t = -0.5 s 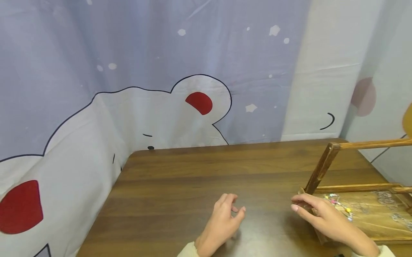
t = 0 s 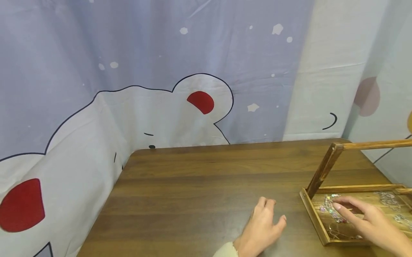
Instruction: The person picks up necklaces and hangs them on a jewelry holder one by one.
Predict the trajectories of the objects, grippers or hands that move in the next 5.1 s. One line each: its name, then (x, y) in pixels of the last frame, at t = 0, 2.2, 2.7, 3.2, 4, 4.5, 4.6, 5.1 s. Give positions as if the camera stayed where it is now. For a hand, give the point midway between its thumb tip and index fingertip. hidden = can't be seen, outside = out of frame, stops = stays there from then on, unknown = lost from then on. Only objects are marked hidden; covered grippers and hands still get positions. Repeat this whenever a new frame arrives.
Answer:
wooden jewelry stand with tray: (370, 199) hidden (355, 196) (355, 197) (358, 198) (361, 199) (362, 199) (337, 196)

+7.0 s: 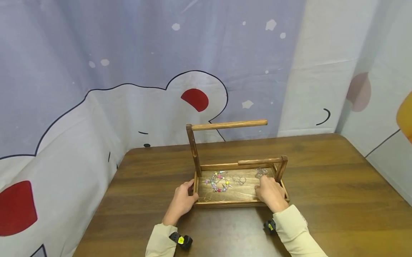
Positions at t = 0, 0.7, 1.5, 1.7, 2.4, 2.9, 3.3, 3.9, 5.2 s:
silver necklace with white beads and dark pendant: hidden hidden (255, 186) (254, 185) (253, 187) (248, 186) (245, 186) (234, 179) (232, 160)
right hand: (257, 187) (258, 190) (252, 181) (250, 181) (249, 180) (245, 178) (241, 171) (231, 161) (230, 140)

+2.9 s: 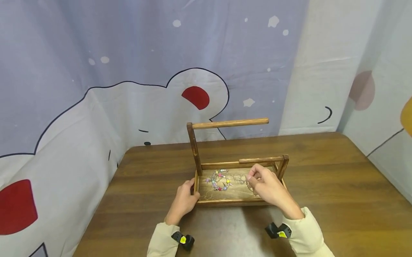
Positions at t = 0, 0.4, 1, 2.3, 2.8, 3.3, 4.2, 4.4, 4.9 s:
silver necklace with white beads and dark pendant: (250, 186) (246, 185) (235, 178) (233, 159) (242, 155) (250, 152) (266, 146) (268, 143) (268, 139)
right hand: (246, 177) (242, 170) (232, 160) (232, 139) (240, 134) (249, 130) (267, 122) (268, 119) (266, 115)

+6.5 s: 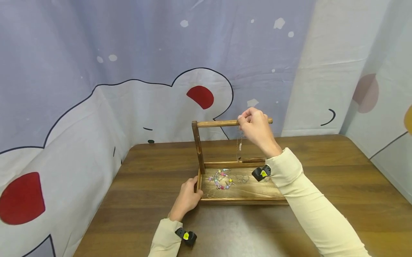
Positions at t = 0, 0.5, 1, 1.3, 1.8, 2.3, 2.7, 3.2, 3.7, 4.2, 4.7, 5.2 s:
silver necklace with white beads and dark pendant: (240, 141) (228, 143) (219, 144) (210, 145) (202, 145) stops
right hand: (237, 118) (225, 119) (212, 122) (204, 123) (196, 125) (197, 128) (199, 140) (206, 173) (231, 180) (257, 174) (262, 181) (264, 185)

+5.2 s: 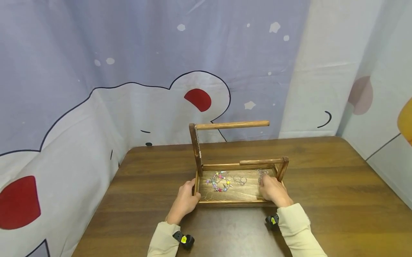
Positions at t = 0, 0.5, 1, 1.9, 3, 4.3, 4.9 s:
silver chain necklace with small charms: (262, 176) (259, 180) (254, 187) (246, 181) (230, 166) (263, 150) (277, 146)
right hand: (261, 187) (259, 184) (255, 178) (247, 161) (232, 132) (263, 121) (278, 116)

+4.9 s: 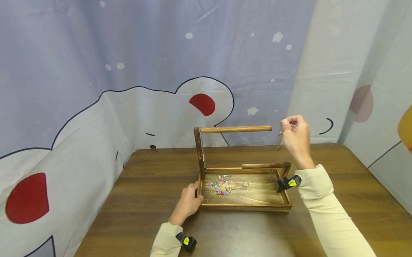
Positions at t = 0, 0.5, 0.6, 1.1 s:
silver chain necklace with small charms: (278, 148) (273, 145) (272, 145) (266, 144)
right hand: (280, 121) (276, 119) (273, 118) (266, 118)

